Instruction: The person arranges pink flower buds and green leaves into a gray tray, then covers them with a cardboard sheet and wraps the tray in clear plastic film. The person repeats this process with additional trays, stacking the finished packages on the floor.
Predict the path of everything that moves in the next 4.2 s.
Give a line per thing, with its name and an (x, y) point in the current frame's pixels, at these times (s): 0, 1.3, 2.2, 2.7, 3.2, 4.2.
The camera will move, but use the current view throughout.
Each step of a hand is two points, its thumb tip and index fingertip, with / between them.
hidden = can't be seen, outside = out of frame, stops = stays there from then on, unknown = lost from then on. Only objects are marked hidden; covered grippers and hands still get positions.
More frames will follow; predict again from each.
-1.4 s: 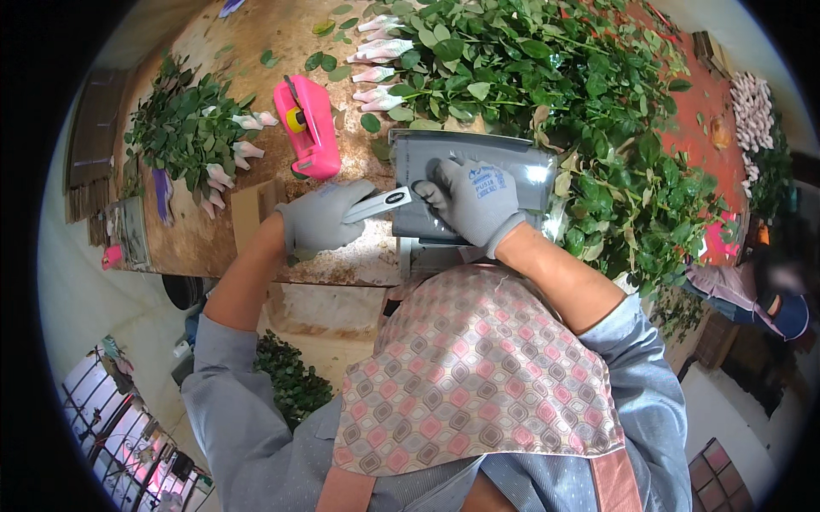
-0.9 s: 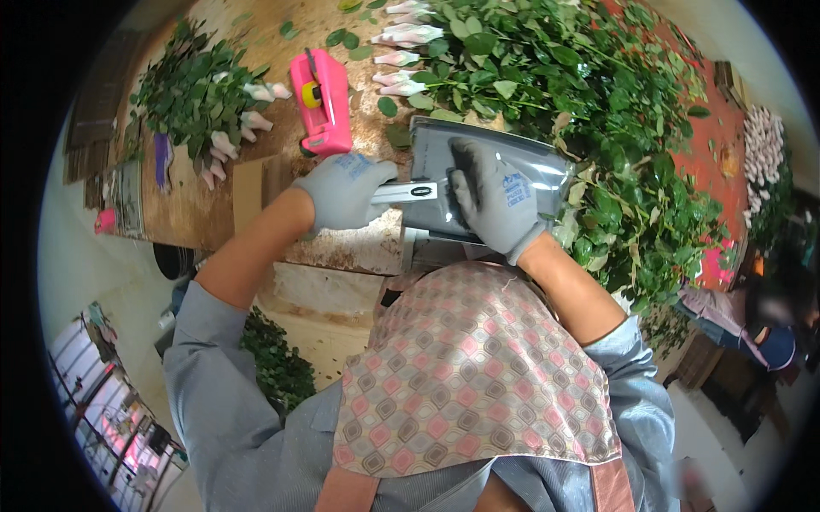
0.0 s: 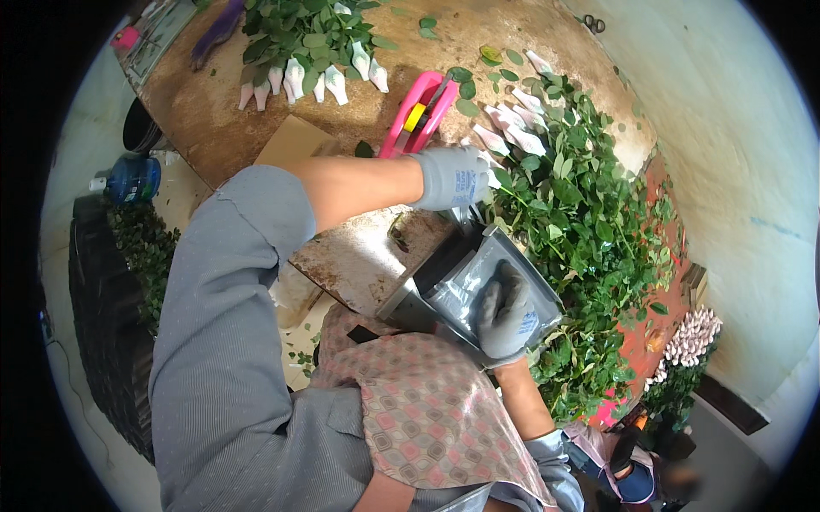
gray stapler: (469, 218) hidden (507, 274) (537, 315) (533, 353) (523, 339)
rose bouquet in gray wrapping: (538, 311) (538, 312) (548, 352) (538, 345) (538, 335) (531, 327)
left hand: (458, 196)/(463, 191) (403, 268)/(405, 261) (509, 307)/(508, 286) (447, 325)/(501, 299) (446, 316)/(504, 300) (449, 314)/(494, 304)
right hand: (494, 285)/(506, 267) (495, 281)/(504, 262) (476, 325)/(537, 277) (509, 352)/(519, 319) (525, 382)/(534, 356) (518, 365)/(533, 356)

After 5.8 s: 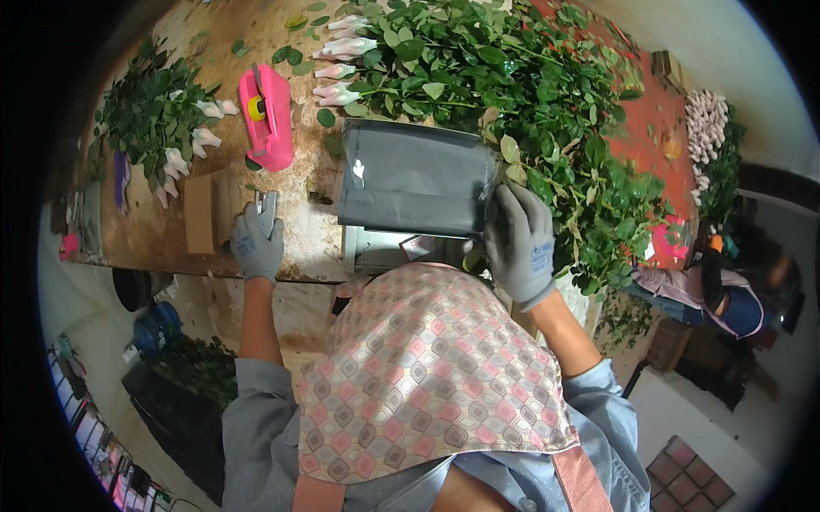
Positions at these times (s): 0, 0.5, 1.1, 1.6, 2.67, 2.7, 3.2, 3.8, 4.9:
gray stapler: (266, 214) (274, 214) (274, 213) (275, 212) (273, 216) (274, 214) (279, 230) (269, 246) hidden
rose bouquet in gray wrapping: (489, 186) (462, 168) (471, 156) (471, 156) (492, 179) (491, 179) (481, 182) (481, 182) (493, 195)
left hand: (277, 224)/(251, 204) (286, 231)/(257, 211) (292, 227)/(264, 207) (294, 226)/(268, 207) (284, 225)/(257, 206) (284, 226)/(257, 207) (294, 251)/(271, 226) (253, 167)/(272, 172) (462, 116)/(453, 118)
right hand: (492, 228)/(502, 188) (390, 177)/(380, 151) (289, 118)/(306, 124) (302, 173)/(303, 182) (478, 225)/(494, 220) (474, 222)/(489, 217) (289, 119)/(294, 115) (298, 251)/(305, 256) (536, 204)/(516, 226)

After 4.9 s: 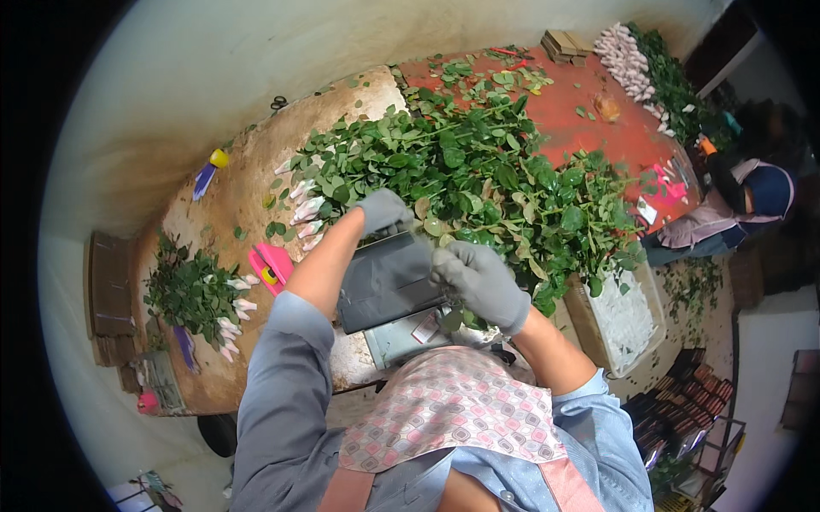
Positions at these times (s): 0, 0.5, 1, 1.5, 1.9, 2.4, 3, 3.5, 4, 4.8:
rose bouquet in gray wrapping: (442, 262) (433, 272) (439, 272) (435, 277) (428, 272) (432, 268) (440, 271) (441, 260) (438, 226) (601, 449)
left hand: (405, 216)/(402, 220) (403, 240)/(403, 237) (414, 274)/(409, 234) (397, 315)/(401, 258) (397, 315)/(401, 258) (401, 316)/(405, 262) (345, 310)/(316, 276) (356, 295)/(353, 273) (262, 325)/(248, 290) (557, 425)/(575, 389)
right hand: (438, 255)/(440, 278) (452, 291)/(453, 311) (450, 319)/(446, 335) (435, 324)/(431, 340) (436, 312)/(434, 317) (446, 294)/(444, 281) (457, 299)/(448, 289) (455, 262)/(448, 256) (473, 291)/(469, 278) unknown

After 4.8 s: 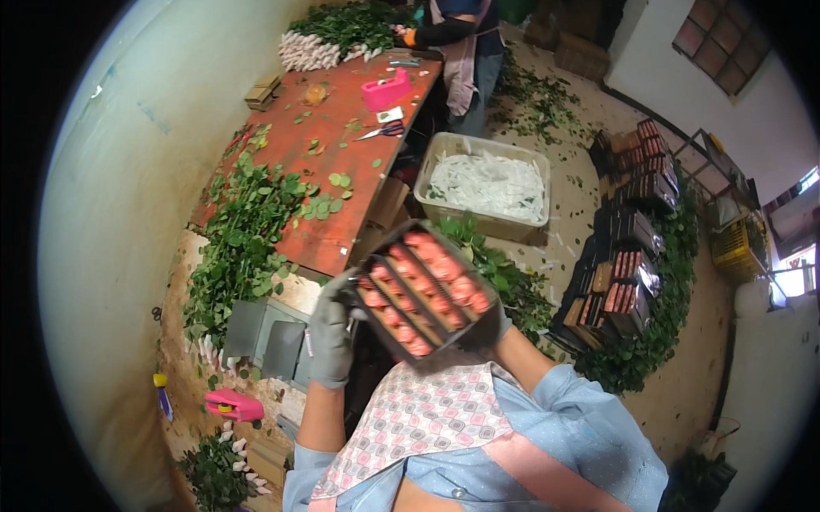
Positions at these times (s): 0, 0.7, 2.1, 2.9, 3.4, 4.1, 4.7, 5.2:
rose bouquet in gray wrapping: (429, 284) hidden (635, 190) (649, 267) (649, 267) (649, 267) hidden hidden
left hand: (342, 307)/(352, 274) (522, 309)/(509, 279) (466, 269)/(470, 274) (501, 311)/(498, 319) (498, 338)/(492, 340) (486, 440)/(485, 442) (497, 434)/(495, 435) (442, 442)/(442, 443)

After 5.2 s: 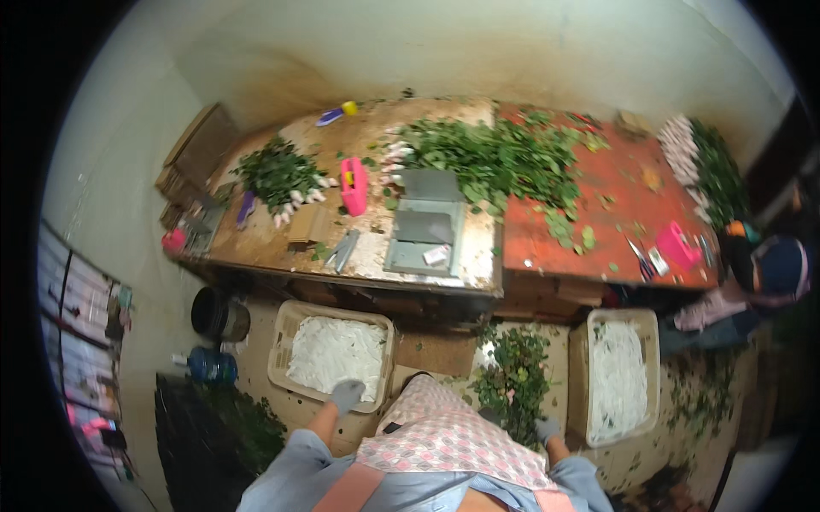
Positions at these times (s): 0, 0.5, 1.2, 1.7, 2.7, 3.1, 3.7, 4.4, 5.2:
small bunch of pink roses: (281, 177) (281, 177) (285, 174) (293, 172) (265, 85) (403, 79) (493, 159) stops
large pile of pink roses: (480, 156) (480, 156) (480, 156) (480, 156) (481, 145) (499, 122) stops
left hand: (363, 385)/(361, 384) (283, 189)/(274, 190) (305, 181)/(270, 196) (302, 175)/(293, 185) (282, 146)/(281, 151) (339, 86)/(343, 81) (432, 160)/(445, 142) (391, 224)/(391, 228) (425, 268)/(406, 270)
right hand: (533, 419)/(537, 418) (540, 325)/(554, 325) (517, 269)/(541, 270) (516, 273)/(539, 274) (489, 141)/(485, 148) (487, 140)/(494, 147) (501, 234)/(501, 238) (480, 247)/(485, 248) (515, 302)/(518, 300)

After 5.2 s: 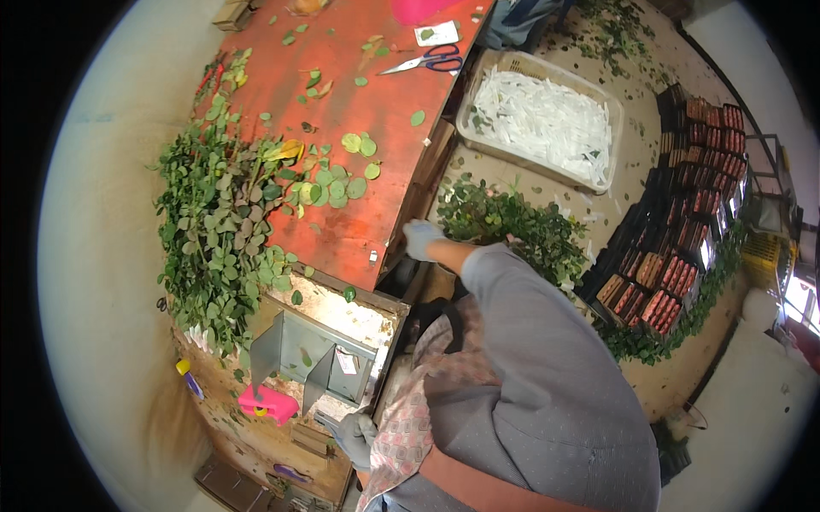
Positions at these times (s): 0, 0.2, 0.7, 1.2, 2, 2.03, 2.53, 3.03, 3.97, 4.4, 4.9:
brown cardboard sheet: hidden hidden hidden (421, 210) (498, 300) (512, 307) (519, 265) (543, 308) (444, 450) (294, 418) (281, 385)
left hand: (368, 419)/(367, 425) (379, 406)/(378, 409) (366, 413)/(368, 412) (346, 416)/(347, 415) (443, 411)/(441, 401) (448, 408)/(446, 397) (431, 235)/(434, 203) (490, 383)/(497, 373) (437, 433)/(427, 419) (348, 400)/(313, 390) (315, 416)/(305, 400)
right hand: (413, 246)/(411, 236) (398, 242)/(394, 233) (408, 239)/(405, 234) (398, 239)/(394, 232) (554, 325)/(554, 309) (559, 325)/(561, 310) (479, 405)/(481, 393) (600, 410)/(641, 390) outside (233, 452)/(217, 450) (252, 357)/(241, 346)

